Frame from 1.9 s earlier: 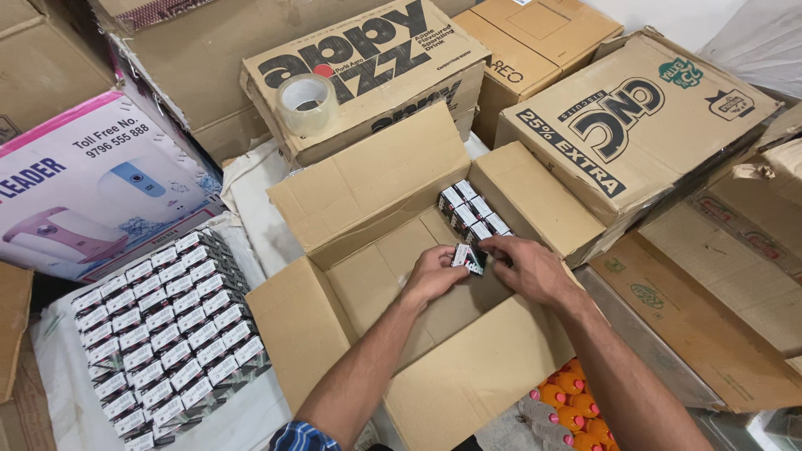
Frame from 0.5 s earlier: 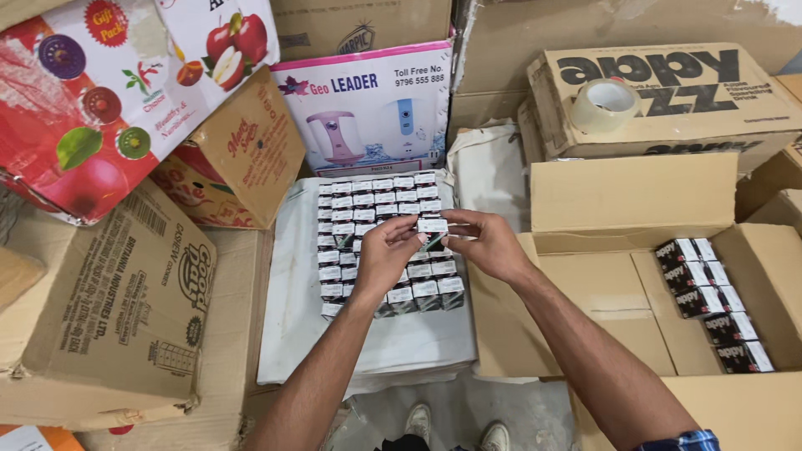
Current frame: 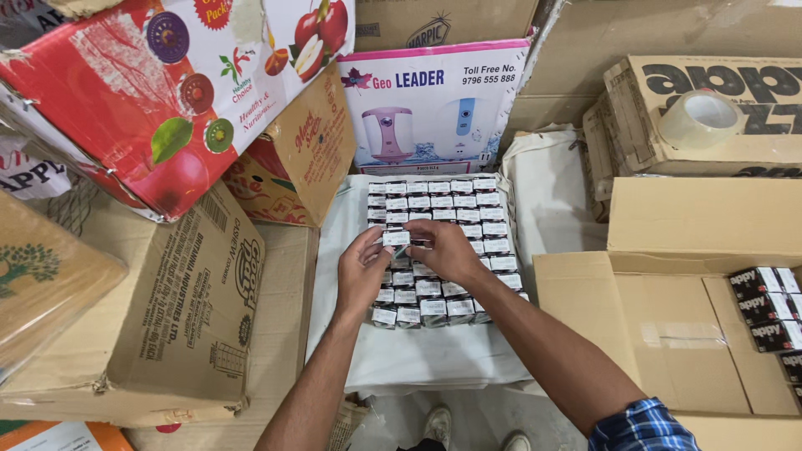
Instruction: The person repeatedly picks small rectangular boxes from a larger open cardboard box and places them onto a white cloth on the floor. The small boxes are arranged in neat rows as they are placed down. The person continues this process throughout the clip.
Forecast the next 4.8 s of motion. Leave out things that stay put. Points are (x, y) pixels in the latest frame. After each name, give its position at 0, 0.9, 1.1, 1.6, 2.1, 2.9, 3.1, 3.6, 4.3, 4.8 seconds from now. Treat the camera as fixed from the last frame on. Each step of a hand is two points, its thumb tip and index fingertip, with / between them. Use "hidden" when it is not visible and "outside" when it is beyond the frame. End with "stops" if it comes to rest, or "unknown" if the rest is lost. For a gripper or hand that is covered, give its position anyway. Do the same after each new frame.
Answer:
small black and white drink carton: (779, 336) (779, 336) (779, 336) (779, 336) (779, 336) (779, 336) (787, 331) (762, 327) (783, 330) (700, 293)
left hand: (392, 248)/(379, 227) (391, 253)/(383, 234) (397, 254)/(390, 222) (484, 285)/(491, 224) (641, 302)/(659, 246) outside outside/(792, 326) outside/(782, 333) outside (713, 306)/(696, 271)
right hand: (407, 253)/(403, 225) (413, 269)/(402, 245) (431, 270)/(424, 233) (529, 289)/(528, 236) (725, 326)/(730, 273) outside outside outside outside (743, 318)/(753, 270)

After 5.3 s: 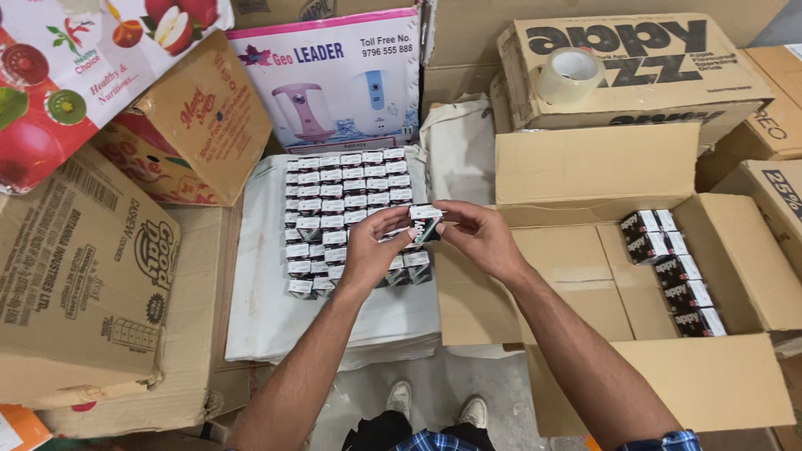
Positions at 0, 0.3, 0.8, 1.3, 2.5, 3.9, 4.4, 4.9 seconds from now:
small black and white drink carton: (425, 220) (355, 222) (302, 237) (311, 242) stops
left hand: (417, 231)/(408, 207) (342, 233)/(334, 211) (287, 246)/(281, 226) (291, 247)/(291, 231) (340, 240)/(341, 194) (662, 269)/(667, 232) (659, 267)/(639, 244) (653, 260)/(643, 250)
right hand: (437, 231)/(433, 203) (361, 225)/(355, 202) (299, 238)/(295, 215) (312, 244)/(304, 229) (405, 238)/(413, 192) (688, 275)/(700, 237) (684, 276)/(687, 232) (680, 271)/(675, 243)

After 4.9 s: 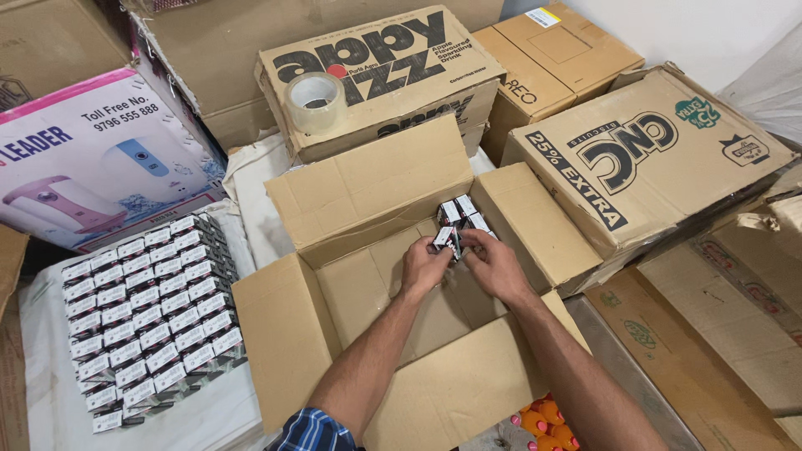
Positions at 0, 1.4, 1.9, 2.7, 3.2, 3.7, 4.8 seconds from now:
small black and white drink carton: (446, 241) (155, 330) (79, 384) (101, 392) stops
left hand: (449, 253)/(444, 243) (83, 372)/(82, 347) outside/(3, 411) (49, 436)/(55, 410) outside (100, 367)/(107, 297) (436, 258)/(431, 221)
right hand: (468, 258)/(460, 231) (138, 352)/(126, 318) (55, 408)/(45, 375) (73, 411)/(48, 403) (54, 397)/(40, 354) (229, 324)/(220, 265) (456, 255)/(467, 216)

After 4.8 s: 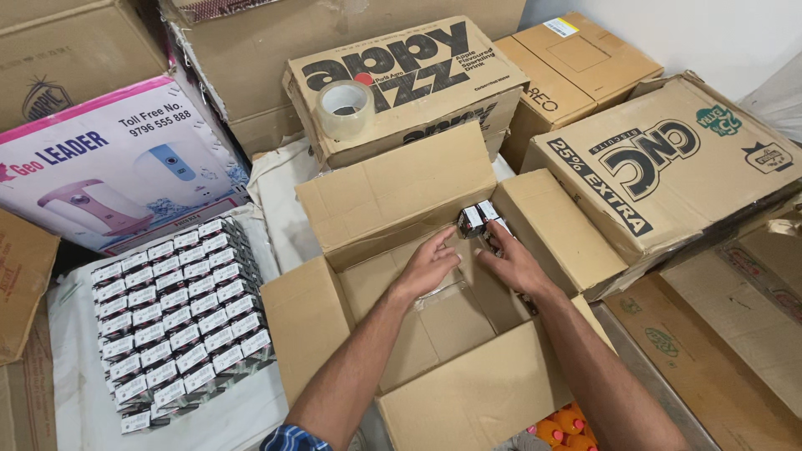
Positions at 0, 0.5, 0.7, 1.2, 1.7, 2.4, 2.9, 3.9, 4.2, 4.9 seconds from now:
small black and white drink carton: (470, 220) (460, 225) (462, 229) (461, 243) (391, 266) (165, 387) (116, 420) (138, 416) stops
left hand: (461, 261)/(454, 225) (469, 234)/(461, 225) (467, 238)/(462, 220) (458, 249)/(452, 220) (379, 283)/(370, 252) (109, 425)/(105, 402) outside/(68, 444) outside/(86, 425) (72, 421)/(65, 394) (267, 342)/(276, 279)
right hand: (481, 258)/(490, 220) (475, 263)/(469, 224) (476, 264)/(472, 223) (471, 245)/(465, 223) (396, 285)/(388, 250) (143, 417)/(126, 389) (92, 438)/(81, 415) (123, 417)/(121, 392) (123, 388)/(131, 340) (330, 313)/(333, 260)

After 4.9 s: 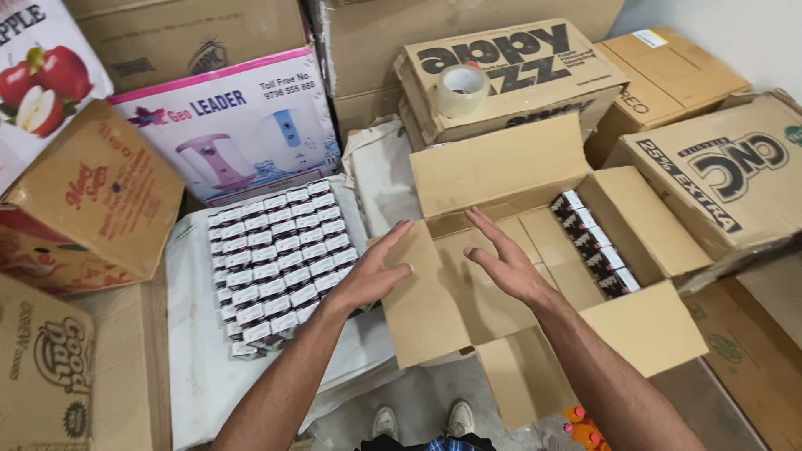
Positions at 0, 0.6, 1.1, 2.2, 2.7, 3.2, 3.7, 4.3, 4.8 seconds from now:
small black and white drink carton: (566, 203) (566, 203) (566, 203) (543, 212) (523, 221) (490, 239) (388, 239) (232, 234) (203, 228)
small black and white drink carton: (579, 222) (579, 222) hidden (557, 236) stops
left hand: (407, 273)/(412, 223) (552, 263)/(556, 221) (584, 234)/(568, 207) (556, 211)/(538, 210) (545, 211)/(534, 203) (504, 230)/(481, 200) (381, 243)/(372, 220) (193, 234)/(195, 223) (153, 219)/(165, 222)
right hand: (467, 253)/(466, 211) (589, 265)/(593, 225) (587, 229)/(593, 198) (580, 233)/(570, 201) (575, 222)/(566, 194) (513, 236)/(503, 213) (400, 244)/(394, 217) (228, 238)/(221, 213) (201, 229)/(194, 211)

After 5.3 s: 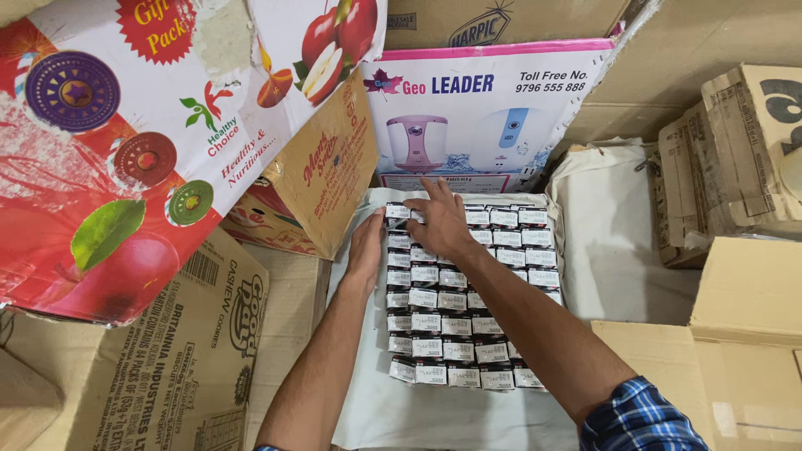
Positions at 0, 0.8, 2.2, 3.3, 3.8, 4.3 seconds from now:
left hand: (378, 207)/(386, 203) (428, 275)/(423, 214) outside outside outside outside
right hand: (410, 225)/(404, 207) (484, 245)/(476, 197) outside outside outside outside

